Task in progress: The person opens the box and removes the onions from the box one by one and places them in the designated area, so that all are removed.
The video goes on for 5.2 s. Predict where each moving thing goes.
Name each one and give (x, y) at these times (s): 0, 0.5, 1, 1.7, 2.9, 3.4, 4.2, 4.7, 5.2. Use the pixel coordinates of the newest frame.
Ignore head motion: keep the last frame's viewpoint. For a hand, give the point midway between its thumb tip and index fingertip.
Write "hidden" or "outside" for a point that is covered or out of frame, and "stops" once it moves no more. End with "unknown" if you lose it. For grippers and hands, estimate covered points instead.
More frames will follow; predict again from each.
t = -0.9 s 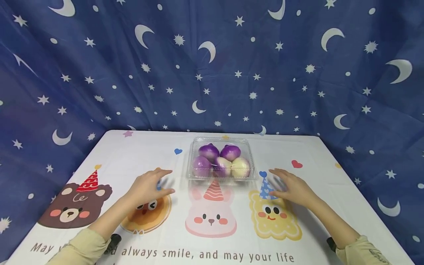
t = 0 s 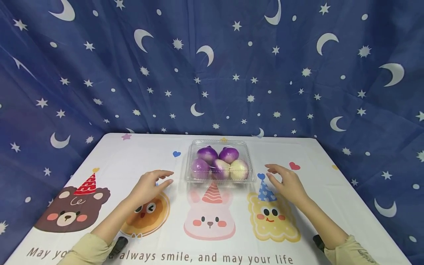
left hand: (173, 177) (175, 172) (179, 172) (181, 175) (185, 174) stops
right hand: (266, 170) (256, 167) (237, 168) (208, 171) (185, 181) (188, 178) (187, 176) (207, 177) (233, 178)

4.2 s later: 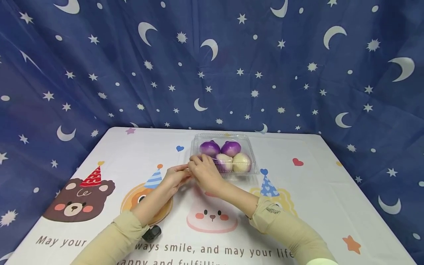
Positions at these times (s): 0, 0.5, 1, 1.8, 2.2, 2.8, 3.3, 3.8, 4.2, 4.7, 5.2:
left hand: (190, 169) (190, 169) (189, 168) (189, 168) (193, 174) (229, 177) (239, 174) (241, 174) (242, 174) (236, 175) (220, 177)
right hand: (190, 170) (210, 171) (235, 172) (254, 174) (254, 174) (254, 174) (254, 176) (255, 171) (257, 165) (254, 160) (256, 155)

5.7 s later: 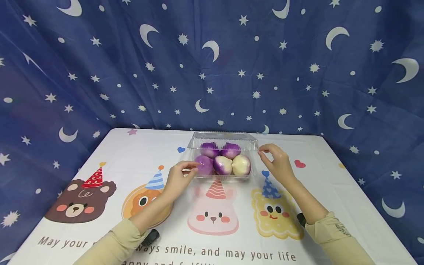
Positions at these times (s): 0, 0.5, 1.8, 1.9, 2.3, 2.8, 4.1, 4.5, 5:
clear plastic clamshell box: (223, 155) (222, 155) (222, 153) (222, 153) (225, 155) (227, 157) (228, 164) stops
cream-white onion: (241, 166) (241, 166) (241, 166) (241, 166) (244, 170) (247, 178) (249, 181) stops
dark purple onion: (231, 151) (231, 151) (231, 151) (231, 151) (233, 155) (235, 160) (237, 164) stops
right hand: (259, 152) (259, 146) (255, 132) (254, 132) (254, 135) (254, 135) (251, 143) stops

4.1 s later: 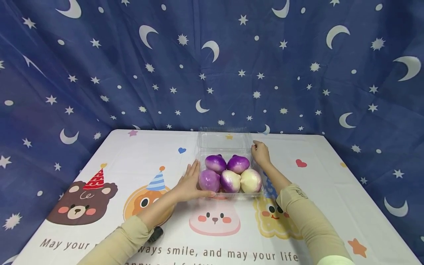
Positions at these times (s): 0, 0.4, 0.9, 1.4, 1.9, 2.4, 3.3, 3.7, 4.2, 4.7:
cream-white onion: (250, 181) (250, 181) (250, 181) (250, 181) (250, 181) (251, 180) (251, 179) (253, 177) (253, 174) (256, 173)
right hand: (252, 142) (253, 143) (253, 144) (250, 155) (251, 168) (252, 177) (251, 178) (253, 173) (255, 172) (258, 170)

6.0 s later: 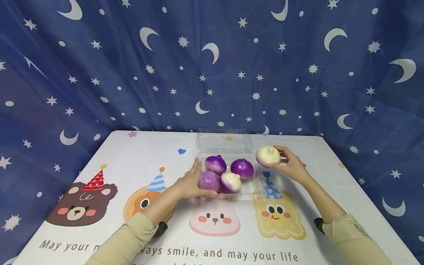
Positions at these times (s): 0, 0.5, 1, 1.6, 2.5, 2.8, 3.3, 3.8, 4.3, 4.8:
right hand: (270, 156) (271, 151) (270, 152) (268, 153) (268, 154) (269, 150) (271, 147) (263, 149) (253, 155) (247, 163)

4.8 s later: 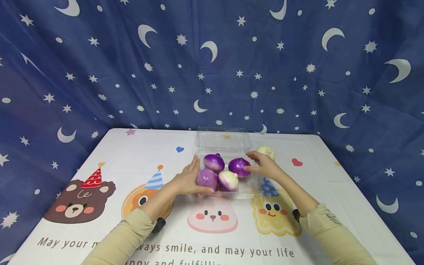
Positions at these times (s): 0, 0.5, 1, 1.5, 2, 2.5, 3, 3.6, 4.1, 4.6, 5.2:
dark purple onion: (239, 168) (239, 168) (240, 167) (240, 165) (239, 163) (240, 159) (243, 157) (244, 157) (250, 156) (260, 155) (274, 155)
right hand: (245, 161) (242, 163) (241, 167) (242, 165) (242, 162) (244, 158) (246, 156) (247, 156) (253, 156) (263, 155) (275, 155)

